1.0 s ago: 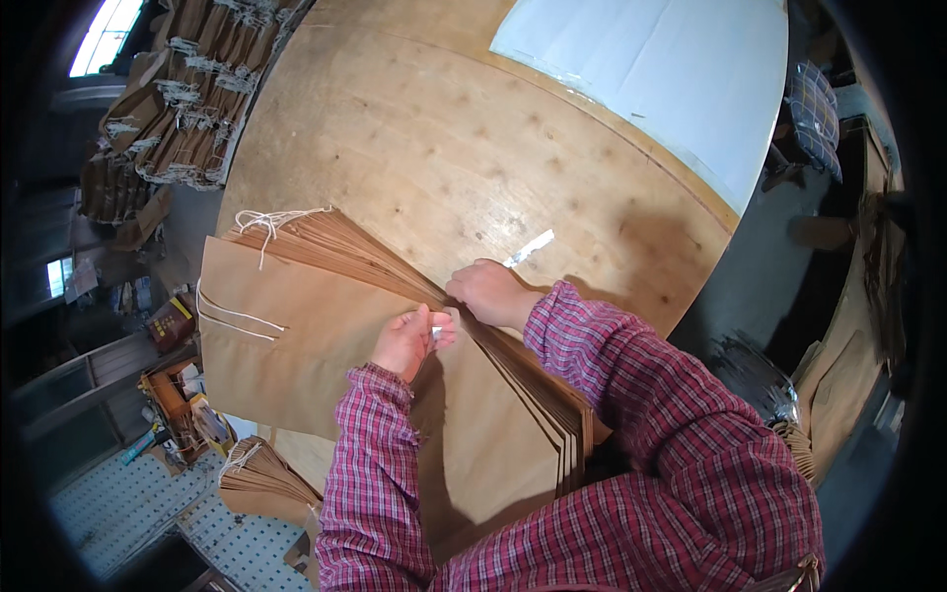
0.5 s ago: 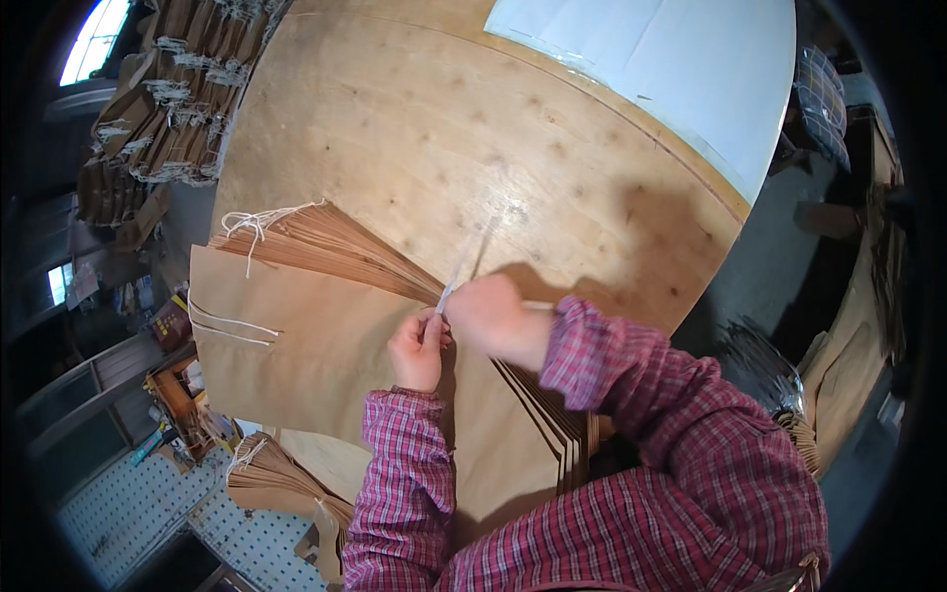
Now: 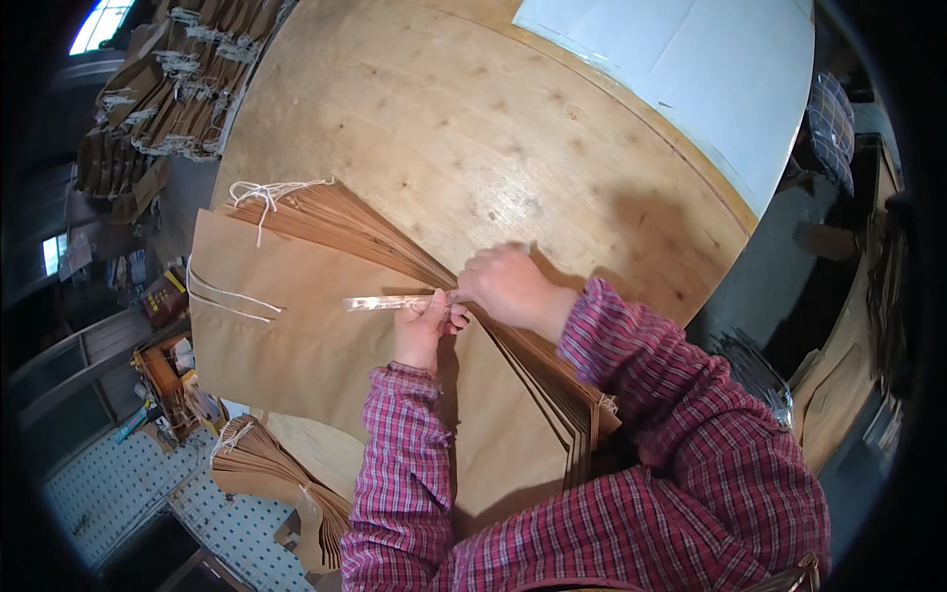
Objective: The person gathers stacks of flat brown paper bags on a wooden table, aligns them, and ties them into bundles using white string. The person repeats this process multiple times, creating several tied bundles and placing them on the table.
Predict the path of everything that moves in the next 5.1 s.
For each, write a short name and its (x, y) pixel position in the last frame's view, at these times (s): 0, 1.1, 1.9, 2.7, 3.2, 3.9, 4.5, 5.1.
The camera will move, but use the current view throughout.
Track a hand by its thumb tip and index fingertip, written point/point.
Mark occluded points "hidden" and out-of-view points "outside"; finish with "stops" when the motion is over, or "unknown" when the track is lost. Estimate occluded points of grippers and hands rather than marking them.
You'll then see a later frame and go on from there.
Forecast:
stack of brown paper bags: (394, 352) (389, 350) (389, 369) (419, 349) (413, 353) stops
clear plastic tying strip: (426, 302) (428, 304) (466, 392) (492, 322) (475, 314) (490, 340) (471, 336) (474, 330)
left hand: (445, 296)/(456, 299) (417, 312)/(439, 339) (455, 396)/(452, 418) (484, 326)/(477, 317) (481, 322)/(482, 319) (471, 331)/(467, 327) (463, 329)/(462, 325) (462, 350)/(465, 337)
right hand: (459, 302)/(458, 296) (458, 304)/(476, 304) (450, 400)/(472, 396) (480, 306)/(493, 328) (462, 316)/(482, 334) (522, 356)/(514, 349) (473, 320)/(461, 321) (481, 313)/(469, 305)

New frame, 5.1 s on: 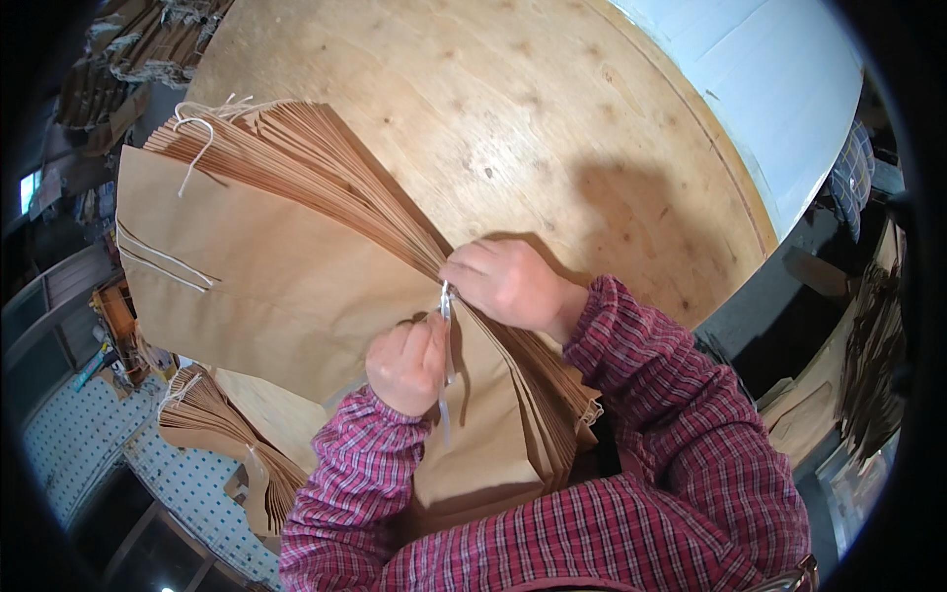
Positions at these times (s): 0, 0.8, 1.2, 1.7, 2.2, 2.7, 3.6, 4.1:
stack of brown paper bags: (370, 318) (382, 290) (355, 346) (322, 329) stops
clear plastic tying strip: (445, 300) (346, 406) (346, 406) (346, 406) (346, 406) (346, 406) hidden hidden
stack of brown paper bags: (237, 448) (237, 448) (237, 448) (237, 448) (237, 448) (237, 448) (254, 438) (227, 515)
right hand: (459, 287)/(446, 277) (589, 362)/(581, 353) (500, 553)/(487, 557) (445, 570)/(441, 568) (333, 524)/(336, 519) (243, 384)/(253, 370) (249, 421)/(269, 420) (246, 524)/(239, 494)

